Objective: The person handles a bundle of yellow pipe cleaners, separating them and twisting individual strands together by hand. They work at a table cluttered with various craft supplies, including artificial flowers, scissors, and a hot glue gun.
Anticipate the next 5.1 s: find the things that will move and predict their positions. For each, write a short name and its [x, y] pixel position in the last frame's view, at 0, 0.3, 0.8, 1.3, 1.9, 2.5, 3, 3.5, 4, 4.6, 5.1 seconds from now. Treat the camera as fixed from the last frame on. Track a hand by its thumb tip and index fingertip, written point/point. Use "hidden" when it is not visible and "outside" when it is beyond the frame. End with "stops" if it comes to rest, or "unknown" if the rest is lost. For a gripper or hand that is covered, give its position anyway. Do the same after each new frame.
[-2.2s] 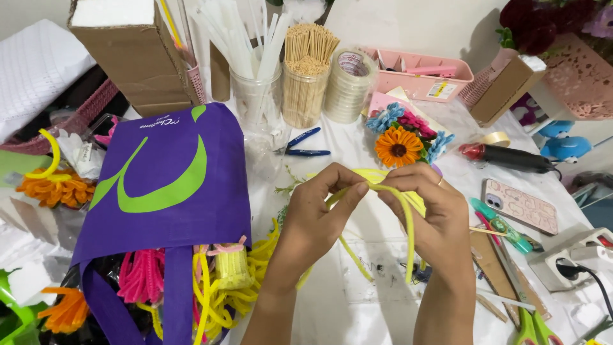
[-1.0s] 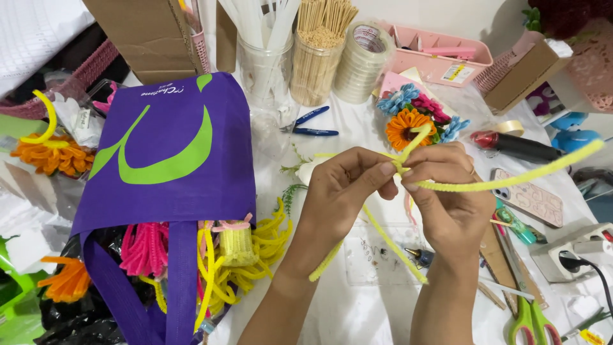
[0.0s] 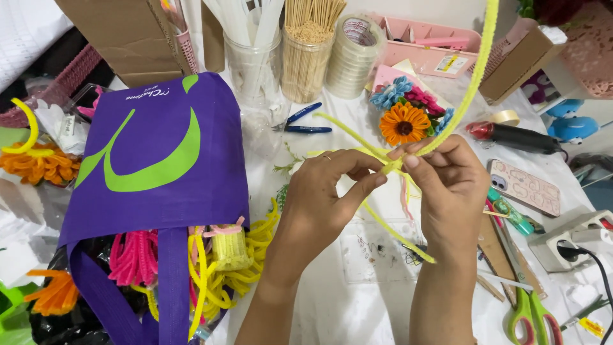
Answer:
twisted yellow pipe cleaners: [395, 165] [394, 163] [389, 161] [371, 156] [377, 180] [352, 166] [363, 168] [374, 183] [373, 187] [367, 201] [378, 187]
left hand: [384, 177]/[381, 174] [373, 166]/[363, 163] [378, 171]/[364, 164] [353, 156]/[359, 158] [366, 182]/[361, 189] [335, 171]/[326, 183] [354, 172]/[356, 182] [369, 187]/[371, 195] [373, 199]/[371, 189] [372, 196]/[360, 200] [380, 184]/[374, 192]
right hand: [406, 158]/[416, 152] [405, 155]/[413, 149] [398, 156]/[408, 150] [395, 199]/[392, 199] [376, 186]/[375, 182] [359, 176]/[360, 169] [366, 169]/[367, 167] [377, 178]/[378, 180] [379, 190]/[374, 187] [373, 196]/[375, 203] [390, 171]/[389, 179]

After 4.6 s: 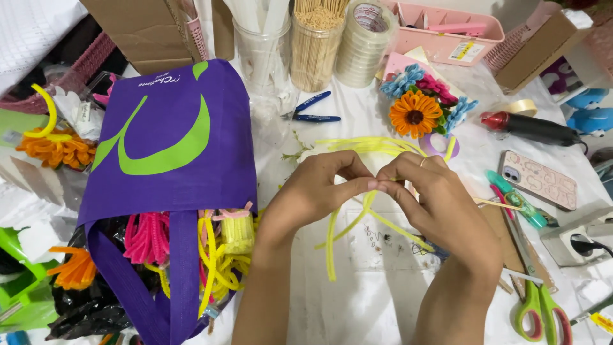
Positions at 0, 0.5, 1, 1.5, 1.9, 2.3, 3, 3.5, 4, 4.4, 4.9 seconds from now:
twisted yellow pipe cleaners: [374, 189] [385, 174] [380, 149] [358, 151] [359, 148] [366, 146] [368, 153] [363, 159] [367, 153] [369, 148] [382, 144]
left hand: [378, 184]/[367, 188] [387, 171]/[381, 179] [364, 147]/[363, 154] [353, 134]/[353, 142] [351, 128]/[351, 133] [347, 122]/[347, 122] [354, 132]/[366, 109] [346, 143]/[358, 133] [343, 134]/[358, 122] [337, 123]/[350, 110] [356, 128]/[367, 115]
right hand: [379, 183]/[382, 191] [398, 158]/[396, 167] [416, 152]/[407, 142] [377, 164]/[369, 126] [373, 158]/[366, 132] [367, 151]/[376, 146] [374, 159]/[378, 152] [367, 170]/[371, 165] [374, 163]/[373, 153] [372, 155]/[373, 146] [387, 149]/[389, 144]

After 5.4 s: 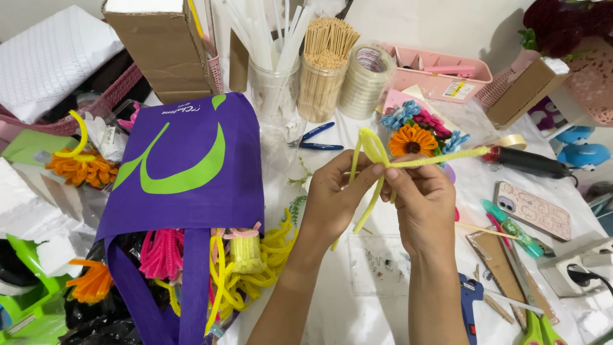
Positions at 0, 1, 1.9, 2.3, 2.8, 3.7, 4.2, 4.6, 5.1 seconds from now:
twisted yellow pipe cleaners: [385, 166] [378, 189] [379, 174] [372, 172] [380, 177] [377, 186] [380, 171] [370, 147] [381, 152]
left hand: [386, 170]/[386, 167] [356, 171]/[371, 158] [380, 172]/[371, 183] [367, 168]/[361, 179] [375, 179]/[368, 184] [358, 161]/[363, 161] [348, 155]/[346, 162] [339, 147]/[333, 155] [342, 150]/[344, 153]
right hand: [388, 170]/[390, 164] [384, 192]/[384, 187] [379, 178]/[387, 171] [383, 171]/[382, 169] [375, 186]/[379, 177] [376, 192]/[376, 184] [405, 172]/[409, 154] [367, 194]/[371, 185] [368, 191]/[362, 187]

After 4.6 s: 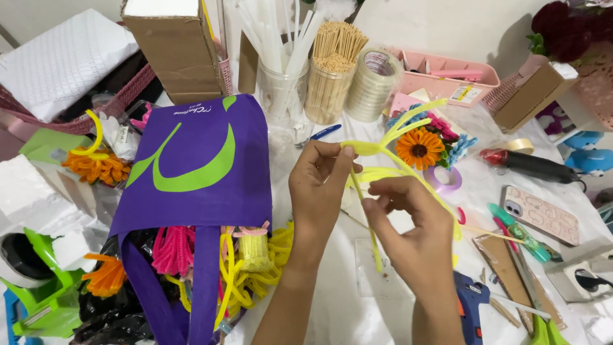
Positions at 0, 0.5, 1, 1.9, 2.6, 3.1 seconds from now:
twisted yellow pipe cleaners: [379, 149] [390, 155] [385, 155] [381, 168] [388, 168] [399, 172]
left hand: [348, 150]/[342, 157] [352, 152]/[354, 155] [346, 150]/[346, 152] [350, 149]/[351, 150] [382, 164]/[385, 163] [392, 174]/[392, 176]
right hand: [376, 196]/[380, 188] [376, 193]/[370, 189] [404, 192]/[401, 182] [391, 180]/[385, 173] [400, 174]/[394, 172] [411, 170]/[409, 172]

